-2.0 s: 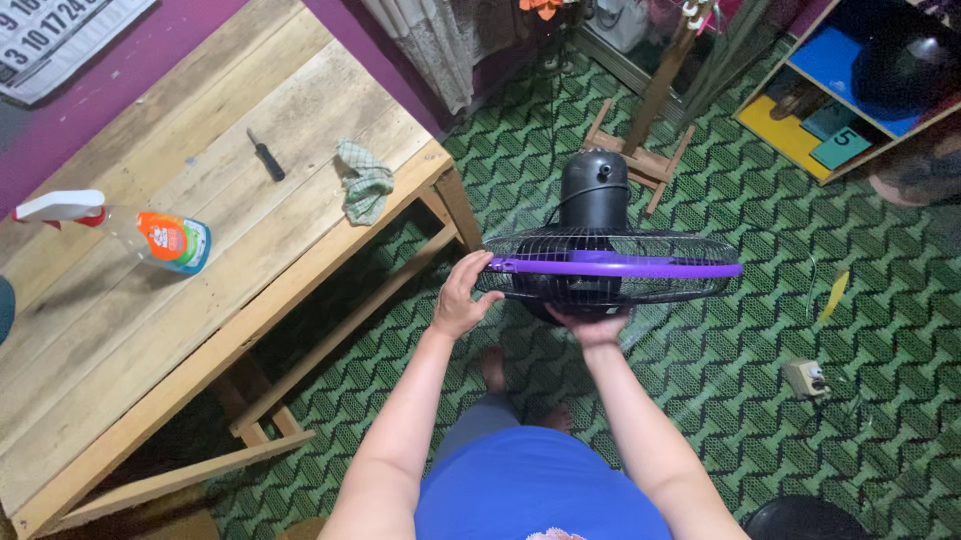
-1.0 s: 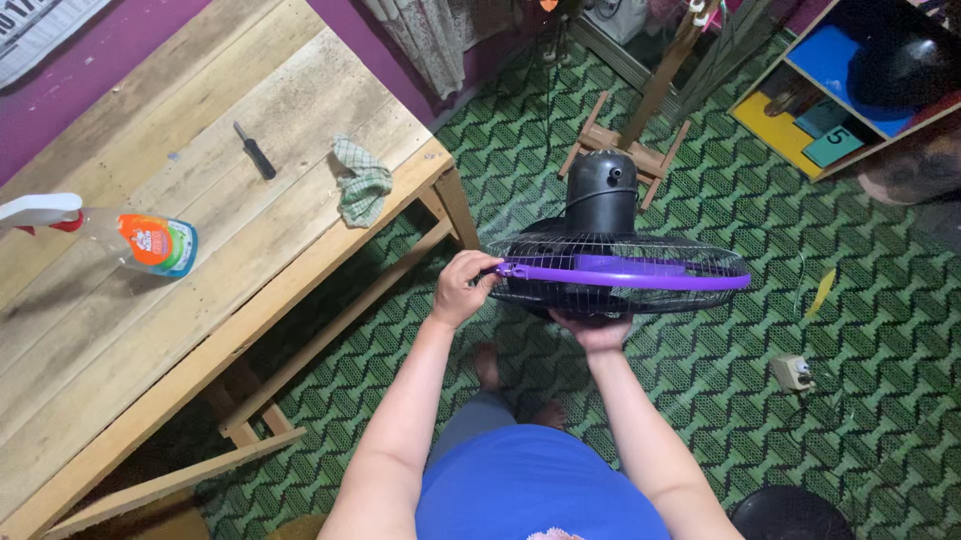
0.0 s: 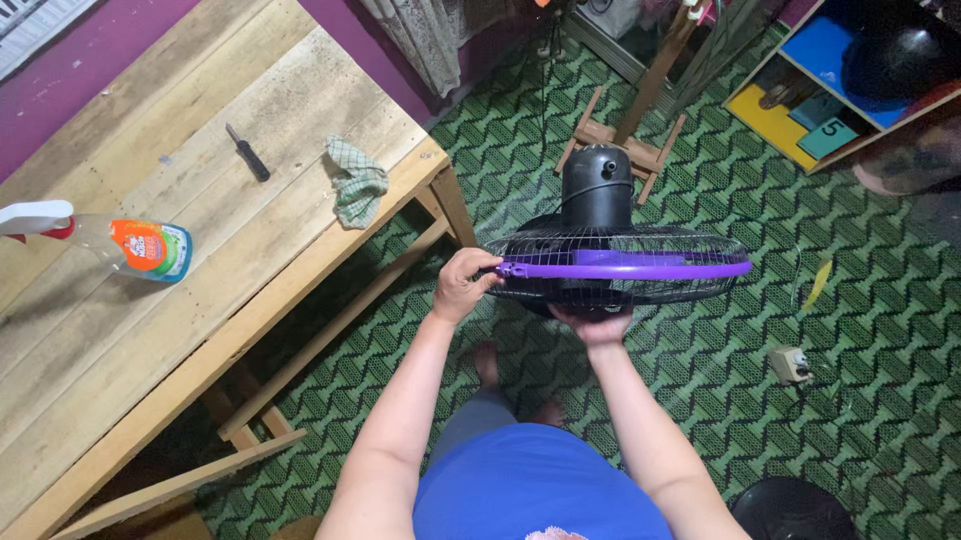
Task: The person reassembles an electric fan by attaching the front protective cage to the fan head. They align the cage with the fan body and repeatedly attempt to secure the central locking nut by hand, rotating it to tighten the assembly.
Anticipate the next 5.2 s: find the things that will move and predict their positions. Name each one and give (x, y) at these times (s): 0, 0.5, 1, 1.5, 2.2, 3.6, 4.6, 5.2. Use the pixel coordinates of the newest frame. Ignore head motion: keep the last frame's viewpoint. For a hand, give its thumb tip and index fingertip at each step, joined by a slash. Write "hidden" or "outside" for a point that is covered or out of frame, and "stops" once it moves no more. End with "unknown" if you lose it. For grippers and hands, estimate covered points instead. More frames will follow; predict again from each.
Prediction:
black wire front fan cage: (604, 295) (602, 295) (606, 302) (603, 306) (607, 309) (606, 309) (605, 316) (592, 340)
left hand: (502, 279)/(498, 260) (489, 303)/(476, 247) (479, 282)/(471, 257) (469, 281)/(471, 252) (469, 274)/(471, 264) (498, 310)/(469, 282) (514, 344)/(510, 331) (521, 344)/(522, 345)
right hand: (632, 285)/(587, 263) (632, 285)/(591, 262) (634, 278)/(590, 258) (622, 278)/(591, 263) (624, 278)/(591, 264) (635, 288)/(591, 272) (657, 286)/(609, 281) (654, 342)/(693, 316)

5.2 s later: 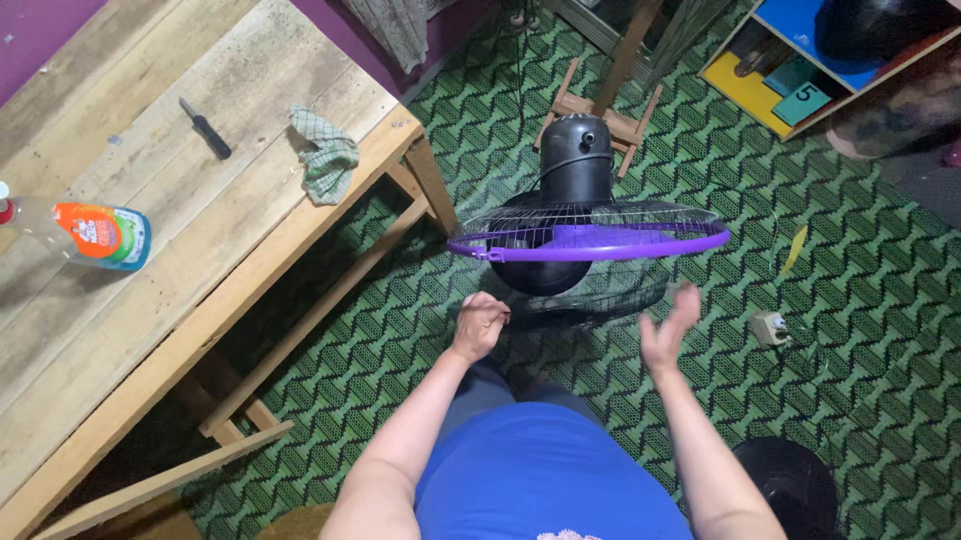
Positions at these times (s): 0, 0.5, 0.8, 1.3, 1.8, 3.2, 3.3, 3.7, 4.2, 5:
black wire front fan cage: (578, 309) (548, 306) (563, 294) (578, 294) (591, 294) (440, 341) (413, 354) (322, 381) (287, 356) (277, 138)
left hand: (505, 316)/(506, 318) (463, 245)/(461, 242) (492, 229)/(486, 219) (498, 222)/(493, 220) (514, 234)/(513, 227) (311, 360)/(332, 347) (269, 383)/(295, 366) (145, 464)/(177, 426) (97, 443)/(136, 401) (180, 225)/(162, 223)
right hand: (641, 308)/(679, 280) (595, 318)/(621, 308) (599, 315)/(627, 307) (610, 306)/(638, 302) (626, 303)/(654, 302) (487, 402)/(511, 377) (468, 418)/(491, 390) (399, 472)/(416, 431) (335, 431)/(348, 369) (388, 178)/(382, 154)

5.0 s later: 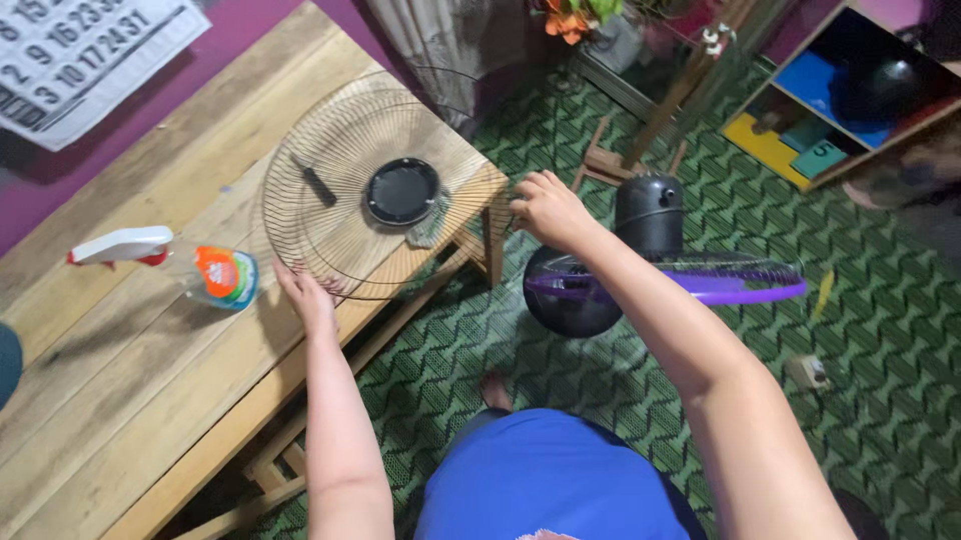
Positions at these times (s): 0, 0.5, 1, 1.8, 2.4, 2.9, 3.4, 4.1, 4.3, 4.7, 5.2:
black electric fan with purple rim: (653, 267) (649, 281) (656, 278) (638, 267) (640, 269) (627, 275) (639, 280) (640, 285) (646, 282) (646, 280) (632, 282)
left hand: (301, 266)/(279, 264) (390, 285)/(356, 275) (655, 318)/(669, 303) (651, 307)/(659, 294) (632, 309)/(640, 289) (538, 285)/(526, 268) (546, 285)/(532, 279) (548, 272)/(543, 266) (547, 267)/(549, 262) stops
right hand: (515, 232)/(513, 210) (707, 321)/(711, 300) (733, 322)/(734, 308) (790, 316)/(798, 294) (794, 311)/(802, 294) (790, 307)/(795, 293) (795, 304)/(801, 295) (785, 300)/(799, 289) (787, 298)/(802, 282) (797, 300)/(804, 275) (774, 299)/(781, 289)

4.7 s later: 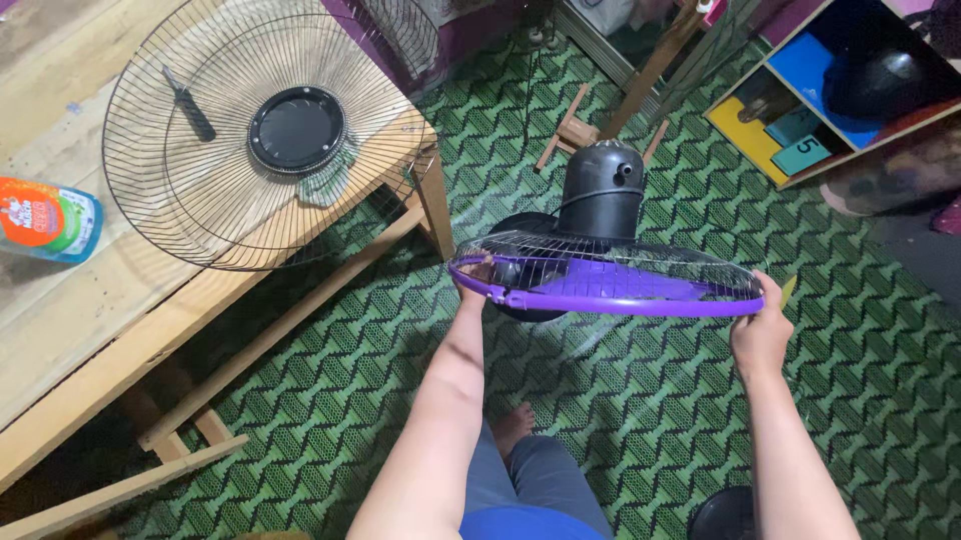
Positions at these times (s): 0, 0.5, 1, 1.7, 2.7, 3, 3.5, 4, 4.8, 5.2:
black wire front fan cage: (291, 129) (291, 129) (291, 129) (291, 129) (291, 129) (291, 129) (291, 129) (291, 129) (194, 24) outside
black electric fan with purple rim: (601, 262) (587, 263) (585, 265) (583, 261) (580, 268) (583, 262) (588, 255) (564, 256) (578, 248) (578, 248)
black-handled screwdriver: (189, 106) (189, 106) (189, 106) (189, 106) (189, 106) (189, 106) (189, 106) (189, 106) (161, 86) (251, 94)
left hand: (493, 247)/(488, 243) (492, 241)/(491, 243) (485, 240)/(485, 230) (496, 230)/(497, 233) (467, 264)/(462, 256) (454, 280)/(445, 267) (459, 285)/(453, 271) (399, 276)/(400, 270) (125, 59)/(91, 48) (42, 2)/(22, 1)
right hand: (749, 302)/(760, 274) (727, 296)/(736, 286) (724, 294)/(738, 285) (720, 301)/(739, 287) (741, 303)/(750, 292) (744, 302)/(754, 290) (738, 308)/(750, 288) (547, 246)/(531, 234) (253, 179)/(247, 168) (125, 105)/(117, 76)

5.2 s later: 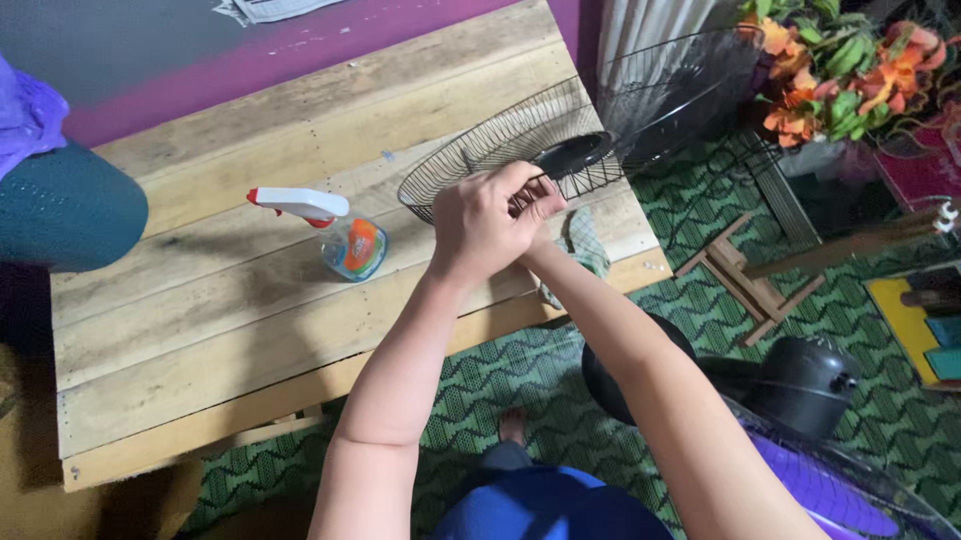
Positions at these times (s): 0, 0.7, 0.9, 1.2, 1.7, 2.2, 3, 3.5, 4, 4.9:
black wire front fan cage: (568, 150) (575, 198) (588, 234) (592, 241) (603, 264) stops
black electric fan with purple rim: (793, 442) (793, 442) (793, 442) (793, 442) (807, 463) (804, 461) (799, 457) stops
black-handled screwdriver: (563, 221) (825, 349) (932, 401) (928, 492) outside outside outside outside outside outside
left hand: (568, 200)/(543, 188) (594, 291)/(576, 282) (600, 339)/(592, 332) (590, 347)/(588, 344) (726, 498)/(727, 483) (741, 503)/(745, 484) (738, 498)/(739, 484) (732, 500)/(737, 483) (723, 487)/(724, 476) (718, 481)/(704, 468)
right hand: (479, 210)/(480, 185) (797, 318)/(789, 305) outside outside outside outside outside outside outside outside

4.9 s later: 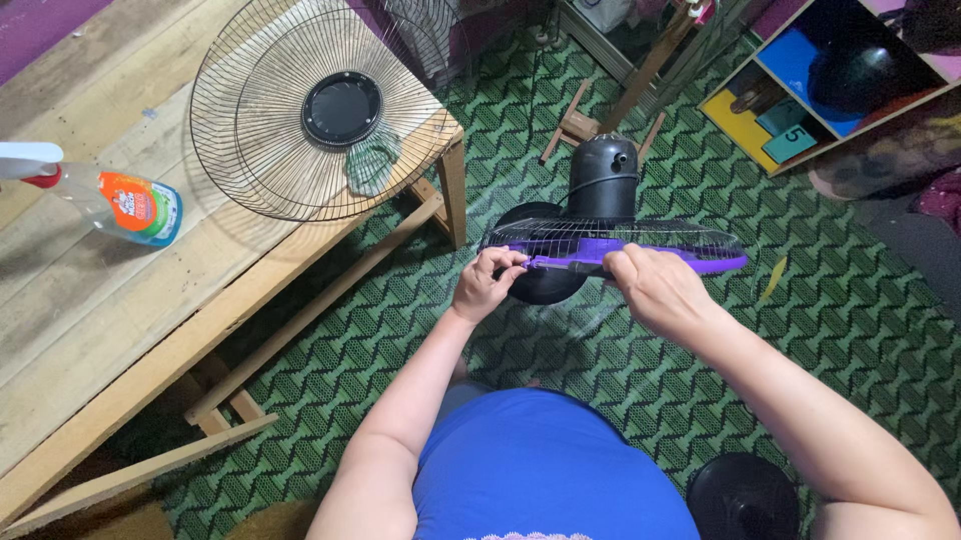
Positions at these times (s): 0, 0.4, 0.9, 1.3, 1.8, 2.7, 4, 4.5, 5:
right hand: (607, 277)/(612, 261) (599, 276)/(630, 270) (601, 274)/(620, 257) (596, 273)/(628, 266) (595, 272)/(626, 270) (588, 287)/(605, 254) (575, 273)/(603, 269) (573, 270)/(596, 262) (575, 291)/(607, 262)

